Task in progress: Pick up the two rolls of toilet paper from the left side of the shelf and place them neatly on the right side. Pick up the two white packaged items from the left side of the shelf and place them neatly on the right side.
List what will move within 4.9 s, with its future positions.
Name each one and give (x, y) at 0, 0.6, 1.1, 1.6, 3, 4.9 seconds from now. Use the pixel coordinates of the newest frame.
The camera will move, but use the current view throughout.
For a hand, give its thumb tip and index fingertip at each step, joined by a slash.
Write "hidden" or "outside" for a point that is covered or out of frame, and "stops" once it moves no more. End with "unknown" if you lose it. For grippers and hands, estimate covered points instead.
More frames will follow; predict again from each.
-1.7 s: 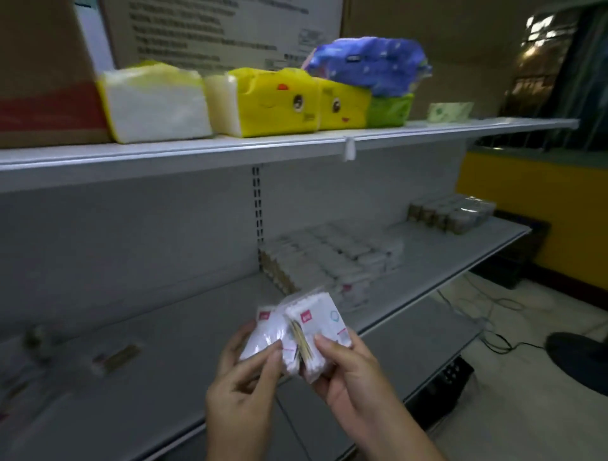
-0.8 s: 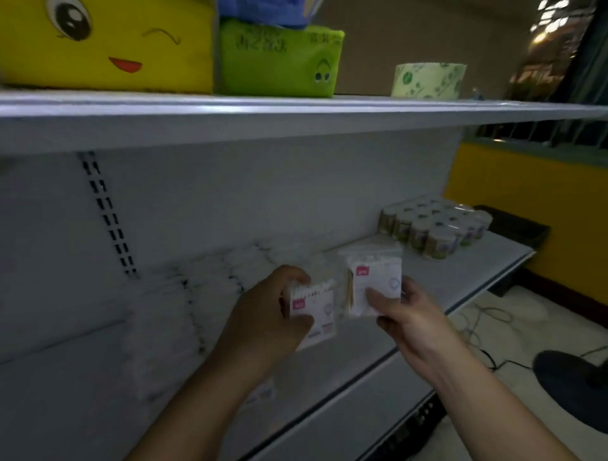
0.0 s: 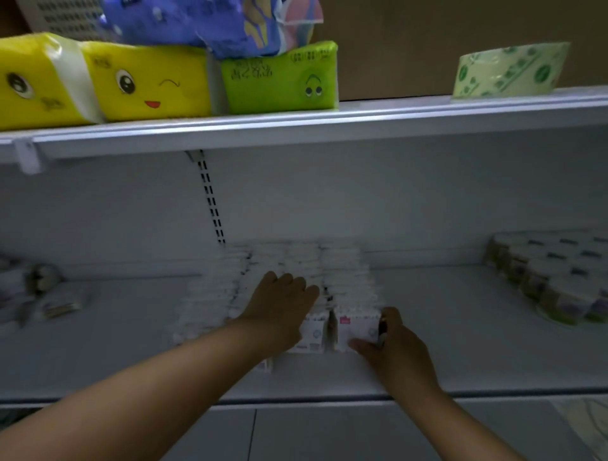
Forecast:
white cotton swab packet: hidden outside outside outside (22, 314) (403, 237)
white cotton swab packet: (60, 306) (60, 306) (60, 306) (60, 306) (68, 291) (479, 235)
left hand: (299, 319)/(311, 288) (323, 377)/(321, 376) (317, 390)/(320, 386) (102, 330)/(121, 308) (8, 319)/(18, 319) (396, 229)/(392, 218)
right hand: (350, 335)/(372, 318) (362, 333)/(384, 328) (380, 325)/(394, 354) (115, 315)/(127, 333) (59, 303)/(97, 267) (474, 241)/(478, 235)

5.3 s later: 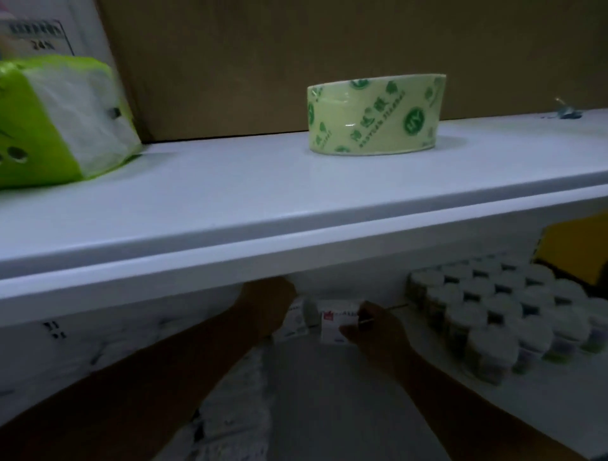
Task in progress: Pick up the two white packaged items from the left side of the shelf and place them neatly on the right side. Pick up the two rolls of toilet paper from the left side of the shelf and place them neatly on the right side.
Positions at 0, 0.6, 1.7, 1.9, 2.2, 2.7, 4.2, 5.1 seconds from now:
white cotton swab packet: (295, 312) (292, 320) hidden hidden hidden hidden (278, 323) (278, 323)
white cotton swab packet: (340, 322) (322, 310) hidden hidden hidden hidden (318, 314) (318, 314)
heart-shaped cotton swab tub: outside outside outside outside outside outside outside (602, 405)
right hand: (340, 328)/(349, 320) (320, 316)/(325, 301) outside outside outside outside outside outside

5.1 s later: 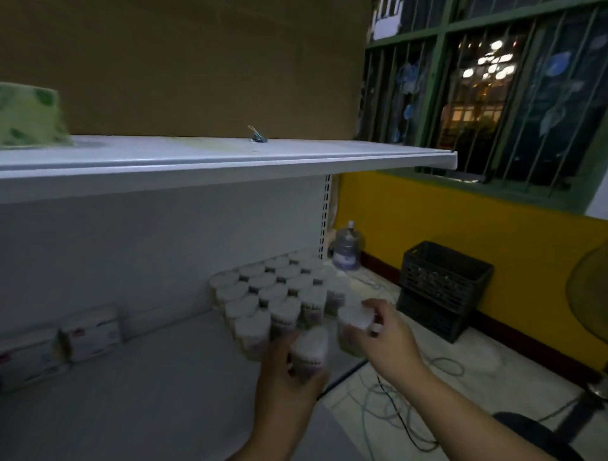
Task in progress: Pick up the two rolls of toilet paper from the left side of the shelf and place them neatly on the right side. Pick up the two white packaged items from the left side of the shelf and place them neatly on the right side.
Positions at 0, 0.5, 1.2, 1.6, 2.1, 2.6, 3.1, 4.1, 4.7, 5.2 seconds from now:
heart-shaped cotton swab tub: (310, 352) (330, 319) stops
heart-shaped cotton swab tub: (354, 328) (355, 306) stops
left hand: (330, 368)/(309, 331) (345, 327)/(319, 302) (362, 325)/(326, 301) outside unknown
right hand: (342, 326)/(358, 304) (346, 319)/(353, 285) (378, 289)/(366, 272) outside unknown

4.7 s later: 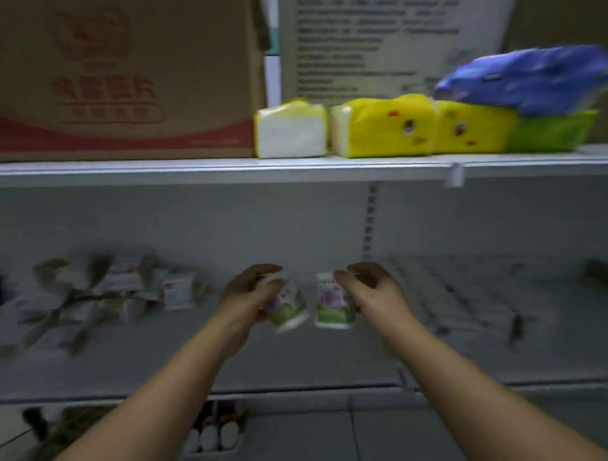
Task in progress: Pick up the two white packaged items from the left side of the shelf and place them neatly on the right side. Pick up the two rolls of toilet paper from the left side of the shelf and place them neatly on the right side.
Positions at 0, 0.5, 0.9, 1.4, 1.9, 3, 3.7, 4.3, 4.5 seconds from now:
heart-shaped cotton swab tub: (283, 301) (602, 328) outside outside outside outside outside outside outside
heart-shaped cotton swab tub: (334, 300) outside outside outside outside outside outside hidden hidden
left hand: (289, 282)/(284, 271) outside outside outside outside outside outside outside/(590, 231) (517, 269)/(480, 238)
right hand: (335, 273)/(344, 270) outside outside outside outside outside outside outside (600, 292)/(565, 257)

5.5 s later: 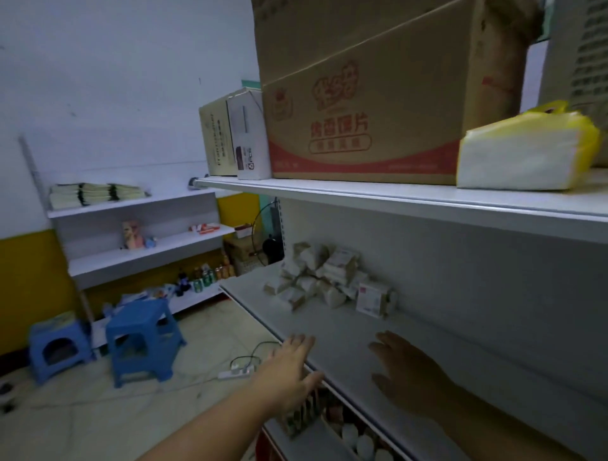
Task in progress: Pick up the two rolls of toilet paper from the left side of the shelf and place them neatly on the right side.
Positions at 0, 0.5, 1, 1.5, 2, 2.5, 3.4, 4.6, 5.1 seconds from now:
white cotton swab packet: (276, 284) (276, 284) (282, 286) (278, 284) (348, 329) outside hidden hidden hidden
white cotton swab packet: (290, 298) (290, 298) (290, 298) (290, 303) (387, 350) hidden hidden hidden hidden
left hand: (325, 364)/(314, 329) (267, 305)/(267, 297) (280, 280)/(270, 278) (278, 284)/(277, 269) (343, 331)/(341, 305) outside unknown
right hand: (369, 364)/(364, 331) (304, 314)/(311, 301) (286, 296)/(307, 301) (290, 304)/(299, 305) (380, 363)/(397, 350) unknown

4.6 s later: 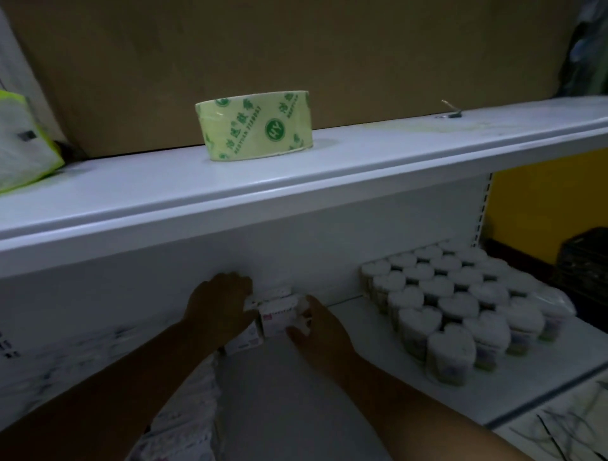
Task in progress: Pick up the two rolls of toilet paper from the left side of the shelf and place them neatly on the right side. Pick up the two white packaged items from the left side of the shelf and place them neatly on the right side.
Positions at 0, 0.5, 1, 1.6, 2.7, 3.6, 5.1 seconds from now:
left hand: (263, 304)/(253, 284) (421, 327)/(414, 306) (426, 337)/(413, 321) (365, 298)/(347, 270) unknown
right hand: (286, 324)/(303, 293) (451, 287)/(450, 294) (461, 351)/(498, 348) (376, 290)/(375, 278) unknown

